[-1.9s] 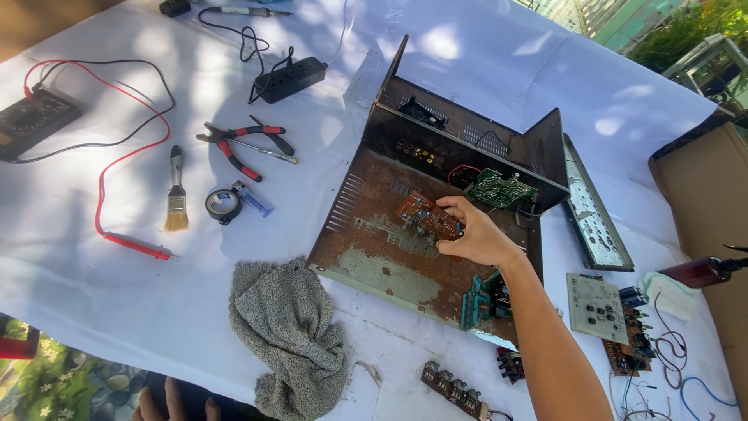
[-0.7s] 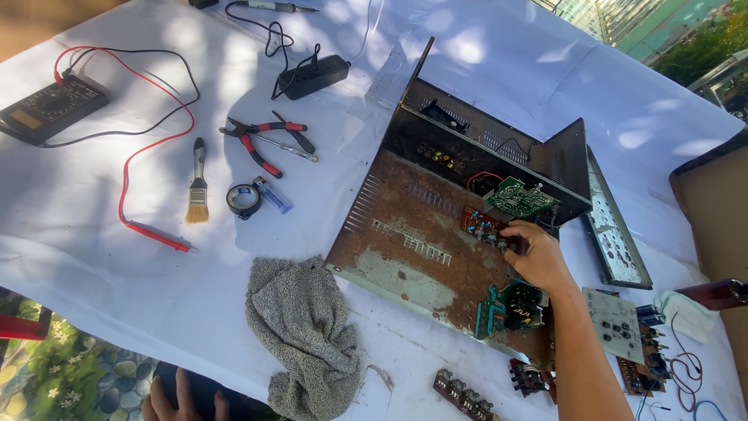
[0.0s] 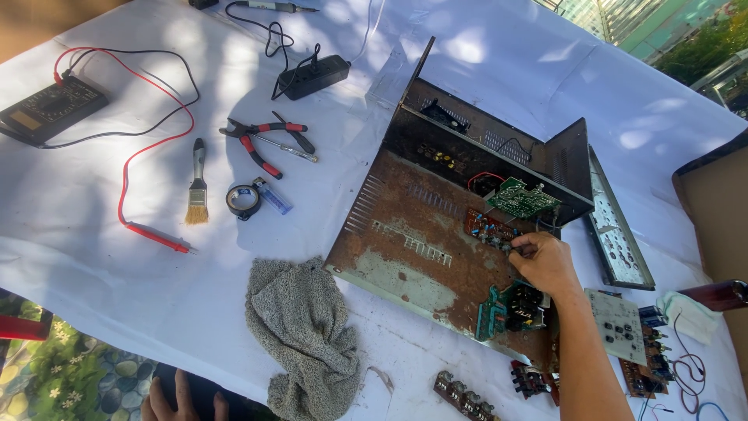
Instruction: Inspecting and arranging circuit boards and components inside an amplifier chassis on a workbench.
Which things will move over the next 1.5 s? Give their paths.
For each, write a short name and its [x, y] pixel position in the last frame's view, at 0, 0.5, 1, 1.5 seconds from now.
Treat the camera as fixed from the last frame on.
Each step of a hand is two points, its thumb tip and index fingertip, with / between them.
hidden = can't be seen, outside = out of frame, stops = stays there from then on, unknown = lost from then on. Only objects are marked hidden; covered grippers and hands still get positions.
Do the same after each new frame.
right hand: [512, 256]/[513, 247] [516, 252]/[514, 244] [538, 244]/[531, 235] [514, 250]/[513, 251]

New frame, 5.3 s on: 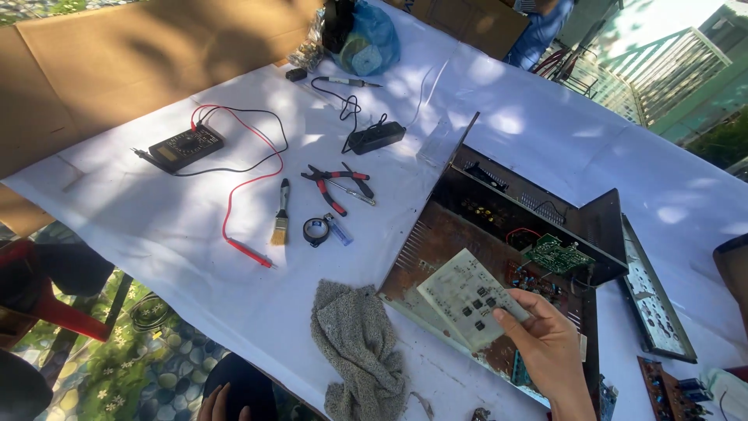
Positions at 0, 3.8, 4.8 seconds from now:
pale green square circuit board: [471, 299] hidden [418, 373]
roll of black electrical tape: [316, 230] [309, 248] outside
left hand: [246, 402]/[229, 385] outside/[262, 414] outside
right hand: [500, 317]/[501, 297] [313, 250]/[321, 230] [362, 419]/[356, 420]

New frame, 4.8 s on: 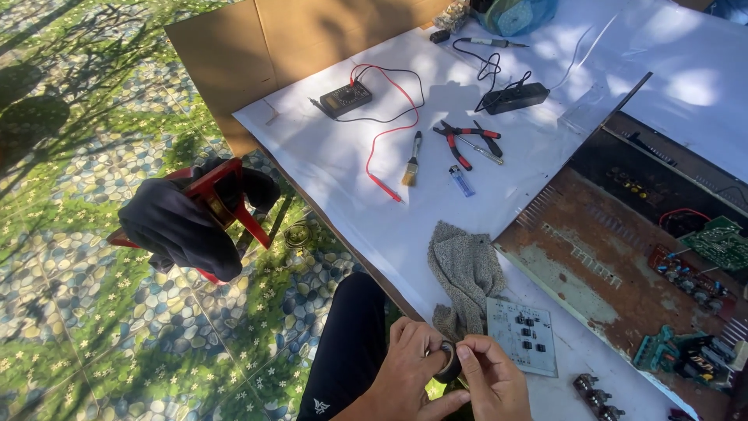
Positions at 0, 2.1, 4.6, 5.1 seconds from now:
left hand: [467, 389]/[445, 370] [443, 385]/[425, 406] unknown
right hand: [463, 349]/[456, 350] [483, 347]/[472, 351] outside unknown

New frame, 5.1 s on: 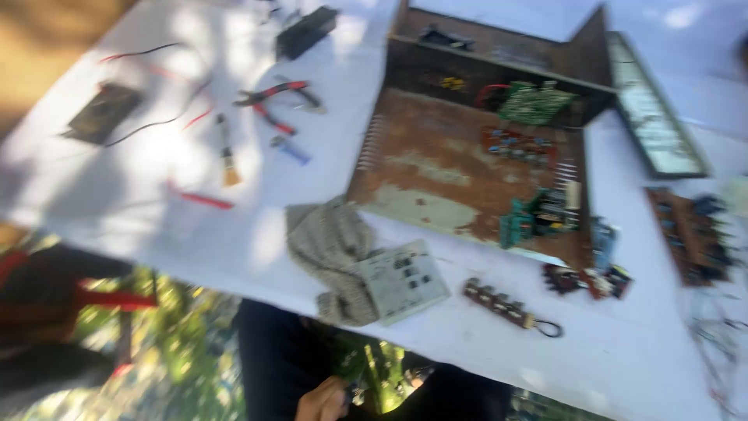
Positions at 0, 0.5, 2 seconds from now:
roll of black electrical tape: hidden [398, 373] [389, 386]

